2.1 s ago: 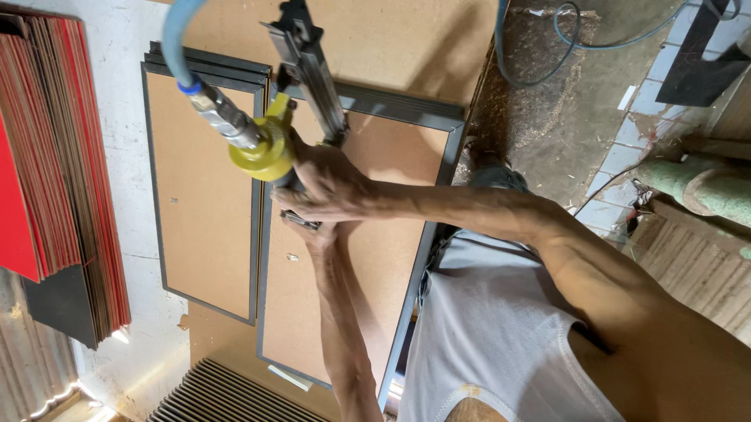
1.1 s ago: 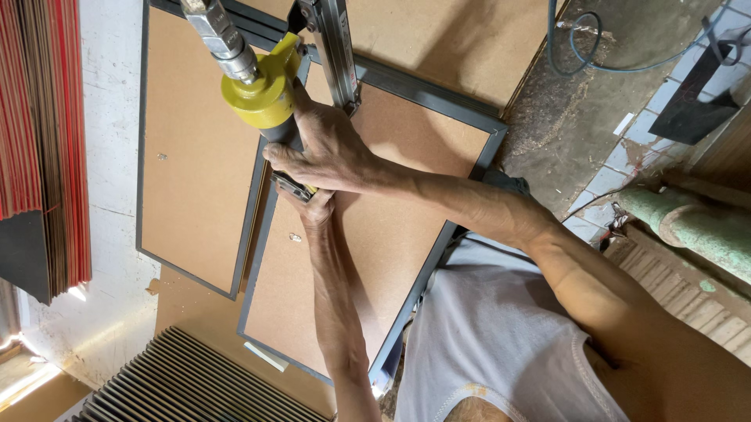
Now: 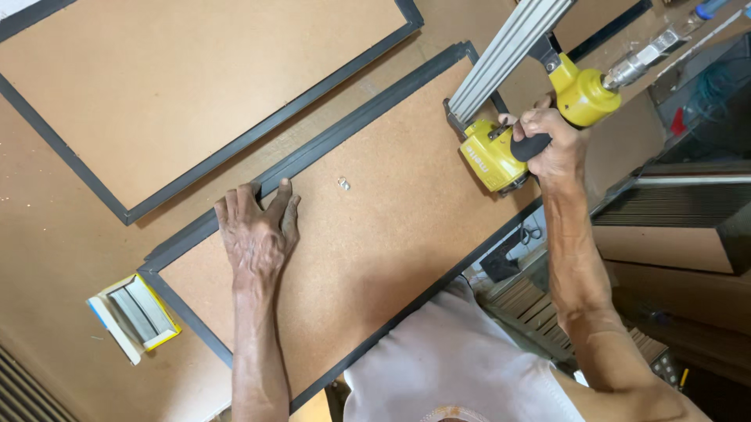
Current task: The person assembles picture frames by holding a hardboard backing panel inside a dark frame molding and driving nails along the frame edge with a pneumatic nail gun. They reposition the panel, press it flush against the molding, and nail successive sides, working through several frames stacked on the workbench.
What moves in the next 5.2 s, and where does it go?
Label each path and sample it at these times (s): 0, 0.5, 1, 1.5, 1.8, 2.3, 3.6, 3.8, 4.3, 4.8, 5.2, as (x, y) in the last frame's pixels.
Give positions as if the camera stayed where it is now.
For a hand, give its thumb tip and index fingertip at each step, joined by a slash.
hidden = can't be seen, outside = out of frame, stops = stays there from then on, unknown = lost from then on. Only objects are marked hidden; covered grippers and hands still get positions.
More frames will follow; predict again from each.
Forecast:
yellow pneumatic nail gun: (528, 105) (520, 85) (517, 81) (441, 126) (435, 123) (396, 159) (244, 183) (203, 198) (182, 212) (296, 255) (267, 294)
left hand: (294, 200)/(285, 183) (303, 212)/(295, 190) (307, 208)/(297, 186) (305, 200)/(300, 179) (305, 197)/(302, 175) (264, 203)/(251, 181) (306, 345)/(244, 331) (310, 351)/(259, 336) (301, 351)/(254, 330) (296, 343)/(247, 325) (296, 334)/(246, 318)
right hand: (534, 115)/(543, 106) (526, 85)/(530, 74) (519, 87)/(524, 71) (450, 153)/(453, 133) (443, 151)/(448, 131) (416, 185)/(412, 162) (286, 210)/(285, 196) (248, 223)/(256, 210) (227, 239)/(241, 229) (334, 280)/(329, 265) (313, 317)/(303, 310)

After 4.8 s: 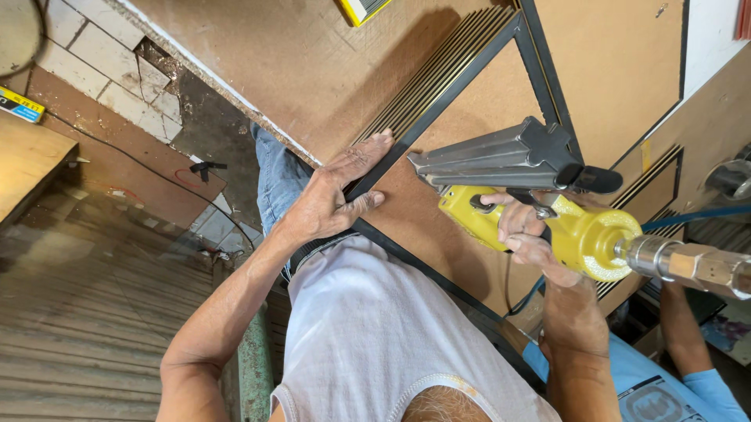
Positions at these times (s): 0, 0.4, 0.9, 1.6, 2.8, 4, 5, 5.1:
yellow pneumatic nail gun: (528, 205) (519, 200) (539, 209) (590, 160) (492, 279) (513, 318) (530, 322) (532, 332)
left hand: (382, 201)/(387, 142) (385, 196)/(391, 137) (384, 192)/(382, 131) (373, 247)/(387, 152) (374, 253)/(408, 162) (410, 269)/(437, 201) (430, 288)/(450, 233) (433, 289)/(452, 233)
right hand: (517, 246)/(537, 242) (515, 251)/(524, 243) (539, 244)/(548, 253) (612, 162)/(606, 173) (523, 317)/(528, 300) (529, 360)/(545, 343) (559, 357)/(562, 348) (554, 360)/(562, 352)

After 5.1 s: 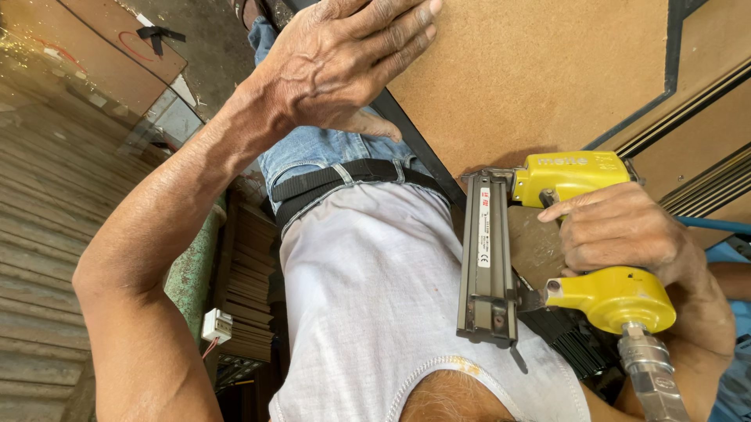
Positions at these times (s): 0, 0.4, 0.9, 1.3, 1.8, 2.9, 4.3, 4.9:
yellow pneumatic nail gun: (546, 238) (613, 243) (526, 189) (524, 188) (454, 298) (527, 222) (518, 162) (613, 68)
dark picture frame with hardboard backing: (528, 59) (451, 5) outside outside hidden outside stops
left hand: (389, 146)/(422, 25) (348, 81)/(372, 54) (331, 78)/(346, 59) unknown
right hand: (575, 282)/(593, 272) (594, 249)/(602, 257) (519, 206)/(525, 207) (509, 202)/(521, 203) (447, 324)/(437, 325) (510, 207)/(529, 205) (517, 120)/(527, 131) (620, 10)/(625, 35)

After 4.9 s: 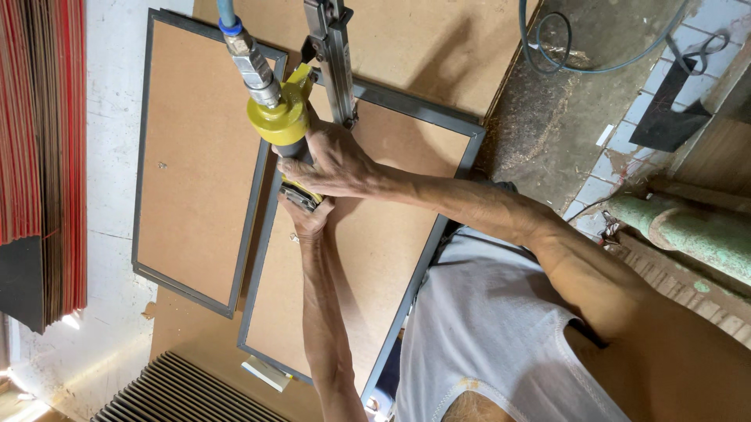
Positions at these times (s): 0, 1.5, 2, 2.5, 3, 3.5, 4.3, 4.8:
yellow pneumatic nail gun: (299, 111) (400, 102) (355, 58) (332, 59) (333, 58) (326, 134) (290, 166) (295, 191)
left hand: (332, 198)/(305, 169) (294, 255)/(277, 245) (302, 249)/(290, 240) (306, 250)/(294, 241) (306, 251)/(293, 241) (305, 249)/(288, 237) (303, 242)/(288, 231) (299, 244)/(283, 230)
right hand: (282, 164)/(284, 127) (397, 118)/(407, 100) (365, 74)/(364, 58) (340, 69)/(330, 47) (344, 64)/(332, 45) (351, 151)/(333, 129) (320, 183)/(292, 173) (326, 210)/(298, 197)

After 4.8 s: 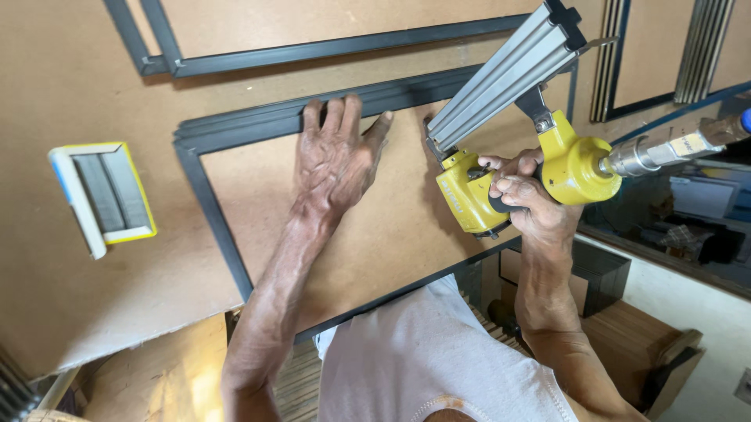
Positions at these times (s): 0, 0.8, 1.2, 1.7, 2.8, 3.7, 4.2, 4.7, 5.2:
yellow pneumatic nail gun: (519, 147) (446, 143) (443, 132) (329, 84) (328, 217) (442, 209) (424, 267) (422, 274) (523, 184)
left hand: (375, 141)/(382, 112) (301, 122)/(294, 106) (294, 173)/(213, 122) (297, 285)/(253, 258) (289, 261)/(245, 233) (345, 291)/(293, 241) (345, 290)/(288, 239) (350, 289)/(294, 243) (371, 280)/(319, 236)
right hand: (512, 185)/(530, 159) (455, 187)/(465, 165) (464, 185)/(465, 165) (362, 143)/(388, 132) (369, 265)/(383, 249) (459, 238)/(454, 213) (483, 308)/(481, 276) (477, 312)/(466, 282) (605, 201)/(584, 175)

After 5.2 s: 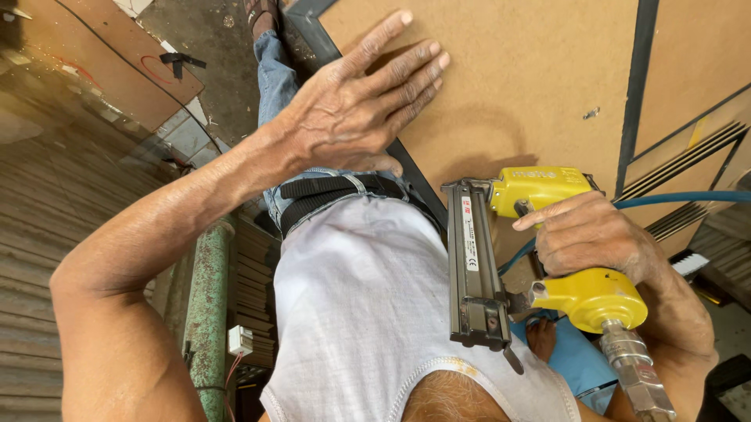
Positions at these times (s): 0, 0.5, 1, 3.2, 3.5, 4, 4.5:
yellow pneumatic nail gun: (528, 240) (524, 254) (536, 283) (501, 295) (452, 314) (502, 313) (533, 251)
dark picture frame with hardboard backing: (505, 94) (505, 94) (505, 94) outside outside outside outside
left hand: (378, 170)/(437, 75) (396, 189)/(454, 110) (411, 198)/(449, 159) outside (635, 50)/(683, 12) (477, 203)/(511, 183) (411, 189)/(449, 172)
right hand: (565, 301)/(579, 273) (556, 319)/(577, 293) (554, 322)/(559, 307) (493, 301)/(497, 304) (444, 325)/(443, 326) (492, 331)/(499, 323) (539, 240)/(538, 234)

